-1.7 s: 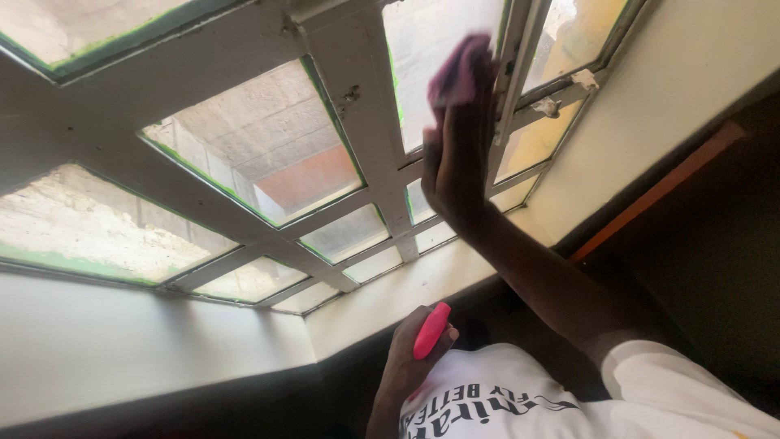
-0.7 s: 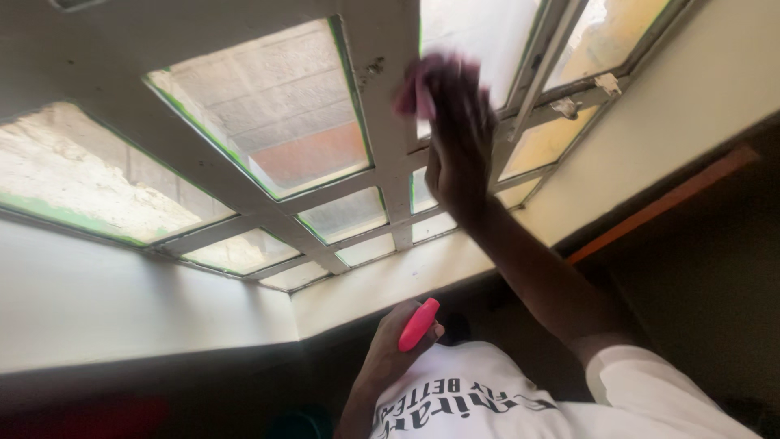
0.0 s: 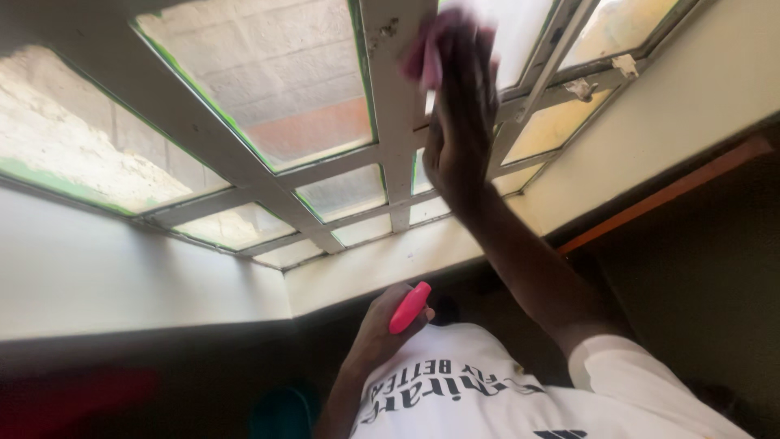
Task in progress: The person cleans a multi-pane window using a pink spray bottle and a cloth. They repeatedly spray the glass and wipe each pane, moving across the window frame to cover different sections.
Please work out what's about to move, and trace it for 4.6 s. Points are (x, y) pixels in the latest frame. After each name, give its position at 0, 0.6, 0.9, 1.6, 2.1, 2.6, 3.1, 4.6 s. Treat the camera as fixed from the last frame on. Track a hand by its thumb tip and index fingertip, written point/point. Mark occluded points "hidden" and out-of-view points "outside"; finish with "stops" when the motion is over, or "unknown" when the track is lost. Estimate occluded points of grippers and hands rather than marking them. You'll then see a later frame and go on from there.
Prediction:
pink spray bottle: (409, 309) (414, 311) (419, 312) (409, 310) (406, 308) (400, 306) (392, 313) (450, 309)
pink striped cloth: (435, 49) (506, 4) (523, 48) (508, 10) (372, 109) (385, 49) outside outside
left hand: (431, 316)/(420, 305) (436, 318)/(425, 313) (442, 318)/(431, 310) (433, 316)/(424, 310) (430, 314)/(421, 303) (423, 313)/(414, 305) (416, 317)/(406, 308) (471, 326)/(463, 313)
right hand: (449, 91)/(451, 47) (486, 52)/(508, 14) (496, 76)/(505, 38) (501, 34)/outside (396, 124)/(393, 106) (387, 73)/(395, 20) outside outside

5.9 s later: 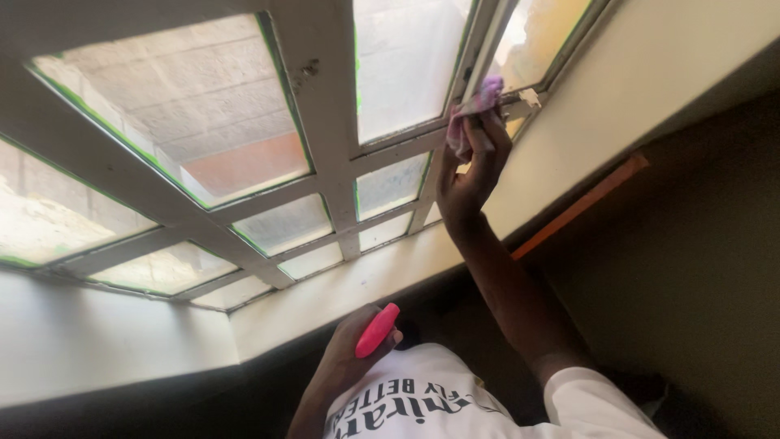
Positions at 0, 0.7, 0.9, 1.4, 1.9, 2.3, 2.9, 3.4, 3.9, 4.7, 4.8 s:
pink spray bottle: (377, 332) (376, 338) (371, 338) (350, 309) (337, 301) (339, 303) (351, 296) (357, 296) (359, 300) (355, 291) (353, 291)
pink striped cloth: (474, 115) (470, 82) (498, 115) (422, 253) (394, 297) (397, 293) (396, 273) (398, 271) (392, 278) (396, 266) (389, 265)
left hand: (400, 337)/(389, 330) (401, 342)/(391, 333) (394, 344)/(385, 333) (383, 305)/(373, 293) (364, 288)/(356, 279) (365, 292)/(357, 284) (376, 288)/(364, 267) (381, 289)/(371, 271) (370, 286)/(372, 264) (380, 289)/(371, 270) (379, 288)/(369, 267)
right hand: (453, 134)/(468, 113) (468, 74)/(502, 46) (495, 128)/(534, 92) (448, 225)/(412, 225) (396, 302)/(379, 286) (398, 284)/(392, 254) (406, 264)/(393, 253) (399, 277)/(396, 253) (398, 274)/(380, 276) (406, 269)/(396, 269) (399, 279)/(389, 270)

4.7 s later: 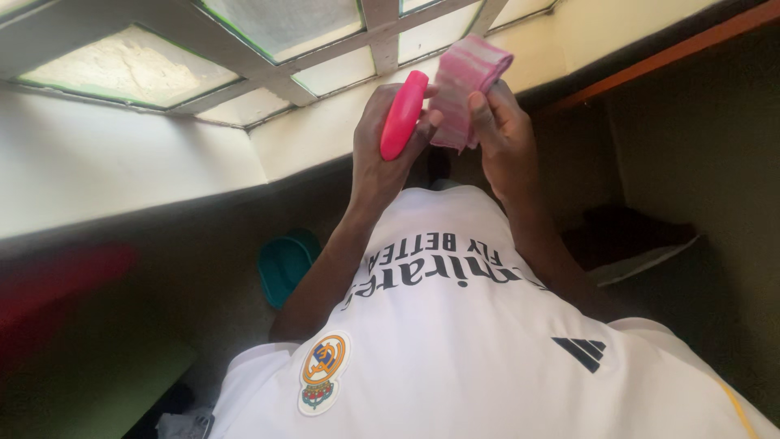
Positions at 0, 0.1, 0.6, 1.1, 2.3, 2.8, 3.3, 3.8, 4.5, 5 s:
pink spray bottle: (403, 117) (402, 116) (393, 119) (404, 126) (403, 131) (407, 131) (369, 120) (361, 103) (373, 145) (388, 162)
pink striped cloth: (466, 88) (457, 84) (448, 86) (443, 92) (475, 117) (481, 104) (435, 103) (405, 124) outside hidden
left hand: (439, 118)/(429, 90) (439, 117)/(428, 84) (427, 121)/(415, 90) (441, 132)/(421, 83) (428, 132)/(431, 79) (435, 128)/(426, 74) (399, 114)/(378, 61) (388, 106)/(374, 69) (410, 133)/(404, 121) (425, 162)/(421, 152)
right hand: (478, 95)/(459, 93) (468, 107)/(451, 94) (449, 121)/(447, 91) (448, 109)/(442, 96) (529, 59)/(508, 58) (528, 49)/(502, 44) (485, 76)/(500, 16) (410, 161)/(408, 122) outside unknown

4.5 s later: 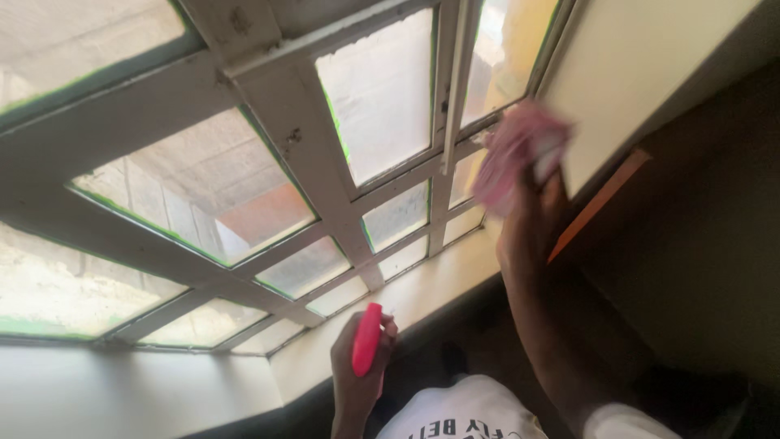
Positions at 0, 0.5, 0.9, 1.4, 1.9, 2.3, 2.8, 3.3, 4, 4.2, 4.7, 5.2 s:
pink spray bottle: (367, 341) (381, 352) (360, 364) (357, 365) (370, 363) (368, 356) (373, 352) (378, 350) (379, 345) (377, 343) (383, 336) (384, 338)
pink striped cloth: (519, 152) (489, 27) (476, 30) (463, 10) (452, 25) (580, 13) (550, 9) (476, 100) (544, 10) (483, 36) (537, 34) (481, 79)
left hand: (390, 327)/(386, 320) (407, 346)/(404, 339) (384, 354)/(382, 348) (379, 355)/(377, 348) (393, 356)/(389, 349) (390, 348)/(387, 342) (397, 345)/(394, 338) (405, 339)/(401, 333) (405, 340)/(402, 335) (404, 337)/(401, 331) (405, 333)/(403, 327) (409, 334)/(407, 330)
right hand: (521, 162)/(536, 139) (443, 79)/(470, 41) (449, 67)/(493, 42) (452, 39)/(482, 21) (438, 63)/(456, 47) (553, 35)/(578, 14) (530, 46)/(543, 28) (472, 82)/(492, 64) (516, 45)/(521, 28) (501, 47)/(507, 31) (524, 53)/(534, 37) (484, 79)/(484, 73)

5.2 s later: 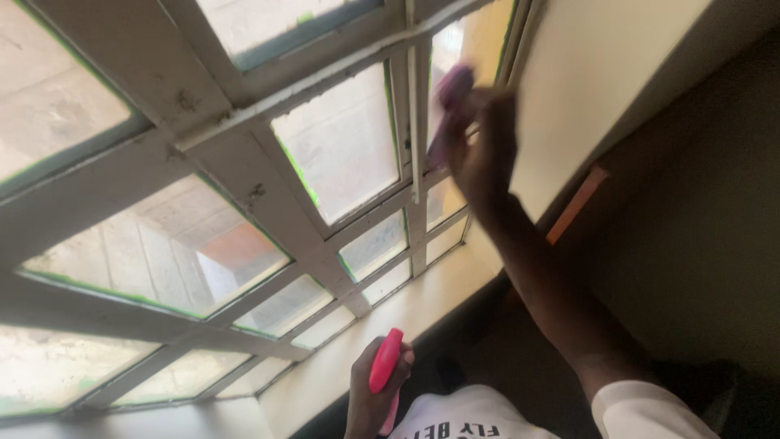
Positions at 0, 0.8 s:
pink striped cloth: (452, 100) (479, 81)
right hand: (455, 100)/(454, 95) (481, 87)/(488, 69)

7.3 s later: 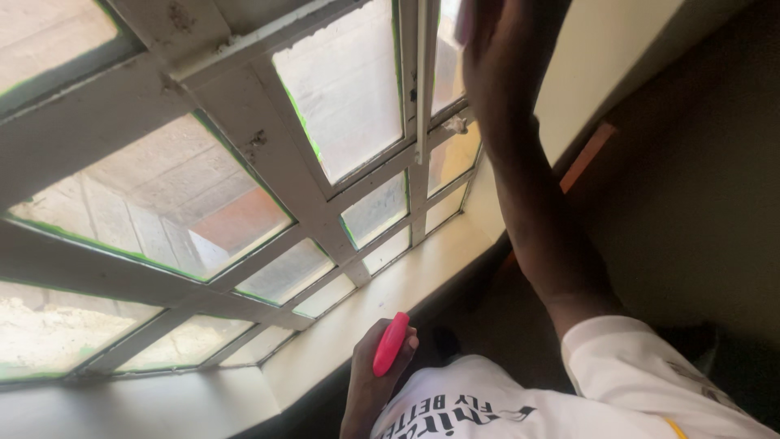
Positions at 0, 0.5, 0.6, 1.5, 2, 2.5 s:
pink striped cloth: hidden (430, 38) (435, 30) outside outside hidden

